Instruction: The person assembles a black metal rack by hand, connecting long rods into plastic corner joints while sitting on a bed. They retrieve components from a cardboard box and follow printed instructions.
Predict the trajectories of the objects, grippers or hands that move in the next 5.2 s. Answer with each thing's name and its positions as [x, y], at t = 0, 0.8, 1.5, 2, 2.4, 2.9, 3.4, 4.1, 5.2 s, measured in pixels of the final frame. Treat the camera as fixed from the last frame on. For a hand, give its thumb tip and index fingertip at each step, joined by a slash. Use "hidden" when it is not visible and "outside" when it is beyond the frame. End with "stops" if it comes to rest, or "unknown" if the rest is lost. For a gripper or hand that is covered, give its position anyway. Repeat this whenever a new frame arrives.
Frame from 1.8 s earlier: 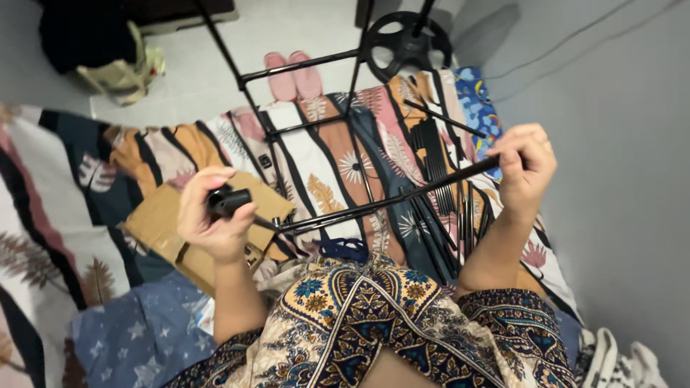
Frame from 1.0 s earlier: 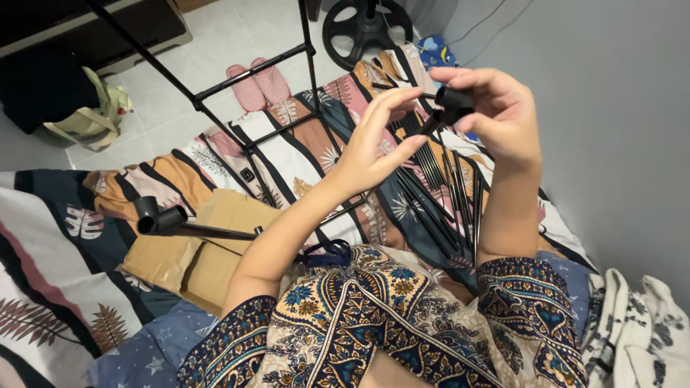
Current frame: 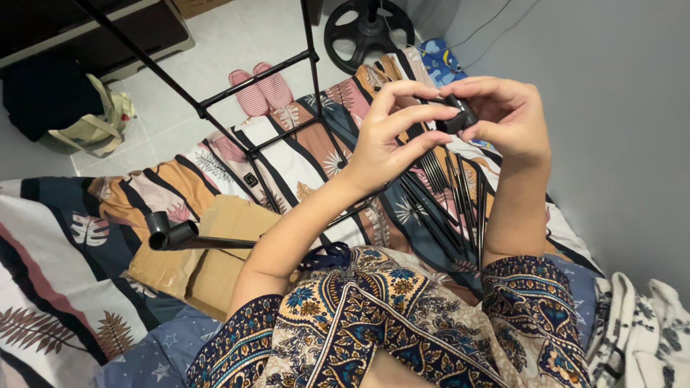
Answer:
black plastic corner connector: [456, 114] [457, 117] [457, 105] [451, 117] [453, 122] [460, 128] [461, 144] [470, 157] [450, 160]
left hand: [444, 139]/[449, 112] [431, 110]/[452, 90] [440, 118]/[455, 81] [444, 139]/[458, 89] [440, 146]/[454, 93] [454, 162]/[442, 97] [447, 162]/[455, 134] [454, 169]/[461, 156] [451, 177]/[458, 162]
right hand: [464, 136]/[460, 89] [457, 142]/[474, 103] [468, 128]/[479, 107] [460, 129]/[467, 107] [516, 114]/[479, 88] [474, 103]/[450, 97] [475, 114]/[448, 128] [488, 134]/[464, 151] [467, 137]/[453, 148]

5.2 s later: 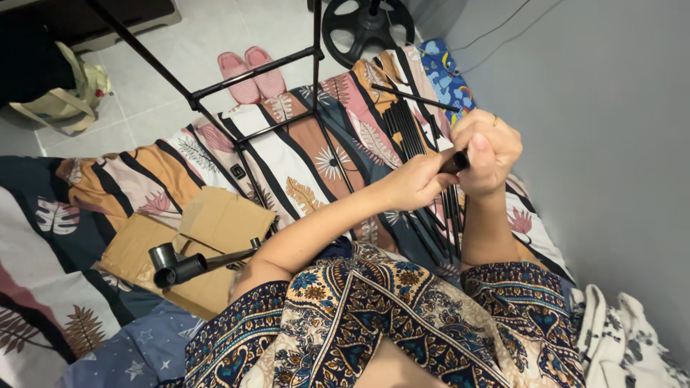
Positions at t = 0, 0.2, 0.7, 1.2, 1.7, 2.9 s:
black plastic corner connector: [457, 162] [458, 168] [452, 146] hidden hidden hidden
left hand: [451, 179]/[459, 164] [451, 178]/[456, 166] [438, 165]/[448, 151] [438, 159]/[442, 151] [437, 164]/[442, 154] [434, 153]/[436, 146]
right hand: [476, 139]/[460, 150] [469, 152]/[454, 155] [513, 145]/[451, 132] [419, 103]/[430, 123] [413, 126]/[427, 144] [434, 97]/[427, 110]

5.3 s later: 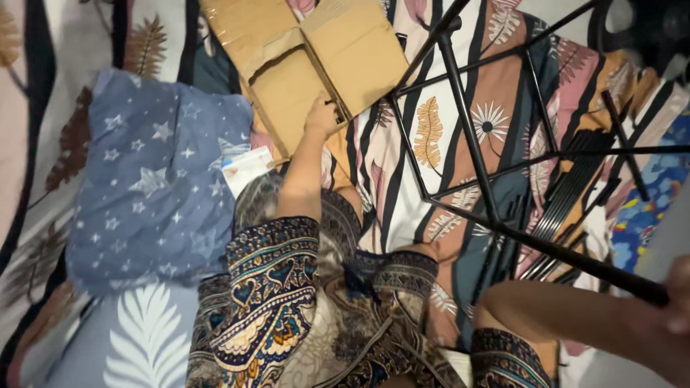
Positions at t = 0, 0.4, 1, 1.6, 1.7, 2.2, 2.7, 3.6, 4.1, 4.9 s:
black metal rack frame: [496, 140] [501, 159] [517, 214] [560, 221] [560, 221] [490, 230] [509, 268] [607, 329] stops
black plastic corner connector: hidden hidden [379, 241] [315, 276] [315, 276] [266, 167] [299, 167] hidden hidden hidden
black plastic corner connector: [330, 103] [322, 93] [370, 248] outside outside outside outside outside outside outside
left hand: [339, 114]/[338, 105] [330, 100]/[329, 94] [382, 255]/[382, 242] [423, 298]/[395, 337] [371, 262]/[309, 251] [328, 156]/[330, 153] [325, 159]/[339, 144] outside outside outside

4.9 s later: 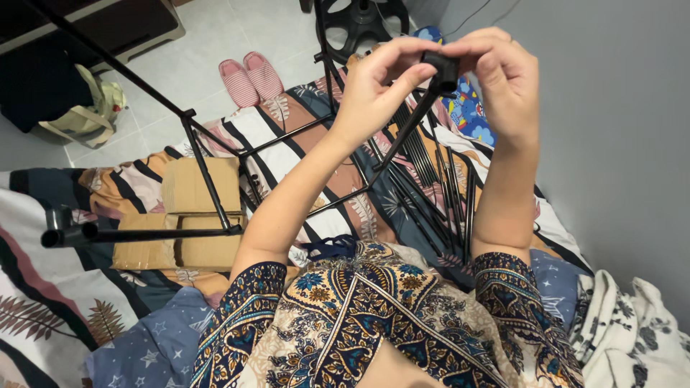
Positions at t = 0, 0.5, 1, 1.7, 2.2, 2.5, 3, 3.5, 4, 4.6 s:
black plastic corner connector: [441, 72] [440, 82] [429, 90] [450, 90] [451, 85] [456, 83] [446, 82] [445, 91] [463, 85] [467, 92]
left hand: [429, 69]/[437, 48] [424, 76]/[439, 53] [427, 78]/[437, 66] [439, 110]/[433, 79] [435, 103]/[436, 67] [435, 109]/[443, 82] [426, 100]/[429, 72] [422, 102]/[425, 77] [436, 119]/[416, 70] [449, 118]/[451, 115]
right hand: [483, 60]/[453, 50] [469, 64]/[454, 58] [443, 87]/[400, 56] [462, 71]/[452, 71] [472, 102]/[467, 55] [468, 104]/[473, 51] [464, 95]/[465, 57] [472, 84]/[461, 58] [475, 101]/[469, 68] [496, 84]/[479, 78]

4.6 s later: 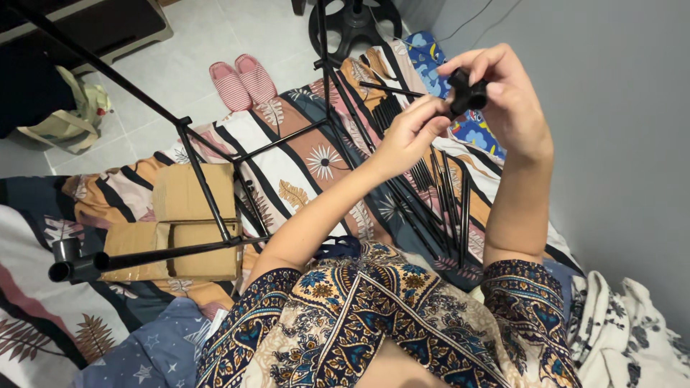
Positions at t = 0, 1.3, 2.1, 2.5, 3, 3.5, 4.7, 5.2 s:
black metal rack frame: [284, 149] [272, 151] [276, 153] [275, 152] [270, 153] [265, 151] [275, 146] [280, 149]
black plastic corner connector: [466, 94] [444, 124] [445, 109] [444, 121] [436, 124] [439, 131] hidden hidden
left hand: [446, 120]/[448, 117] [440, 132]/[454, 111] [433, 127]/[448, 117] [435, 130]/[455, 114] [437, 130]/[449, 127] [444, 136]/[453, 134] [437, 132]/[444, 129] [427, 130]/[433, 125]
right hand: [495, 85]/[477, 80] [458, 110]/[444, 109] [462, 91]/[440, 97] [437, 101]/[440, 103] [437, 110]/[439, 110] [450, 126]/[448, 126] [413, 71]/[421, 104] [393, 67]/[404, 105]

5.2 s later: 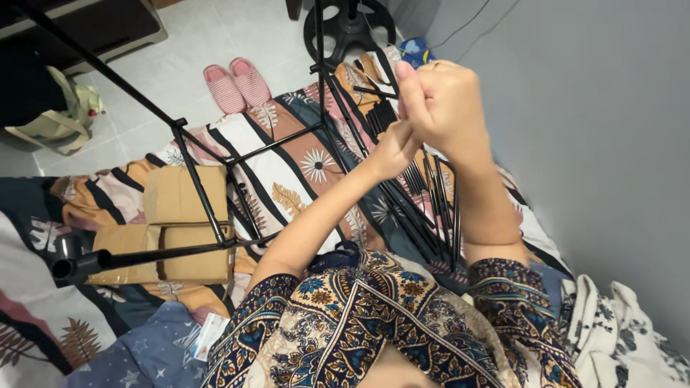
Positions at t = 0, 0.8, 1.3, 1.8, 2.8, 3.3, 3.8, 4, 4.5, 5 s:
black metal rack frame: [280, 151] [283, 150] [279, 149] [279, 153] [259, 166] [238, 186] [242, 184] [249, 183] [250, 182] [251, 172]
black plastic corner connector: [75, 261] [75, 261] [75, 261] [75, 261] [75, 261] [30, 239] [30, 243] [44, 247] [93, 221] [60, 243]
black plastic corner connector: hidden [406, 83] [386, 111] [399, 103] [420, 90] [396, 98] stops
left hand: [425, 133]/[431, 129] [399, 111]/[410, 115] [395, 125]/[398, 138] [392, 126]/[401, 140] [313, 188]/[302, 163] [68, 245]/[48, 193] [105, 246]/[127, 203] [123, 239]/[156, 210] [119, 243]/[140, 204] [121, 251]/[56, 229]
right hand: [396, 71]/[406, 107] [387, 64]/[393, 70] [384, 93]/[393, 103] [466, 77]/[404, 55] [420, 108]/[419, 59] [197, 194]/[177, 155] [90, 235]/[48, 192] [102, 238]/[68, 201] [166, 220]/[132, 173] [361, 198]/[355, 195]

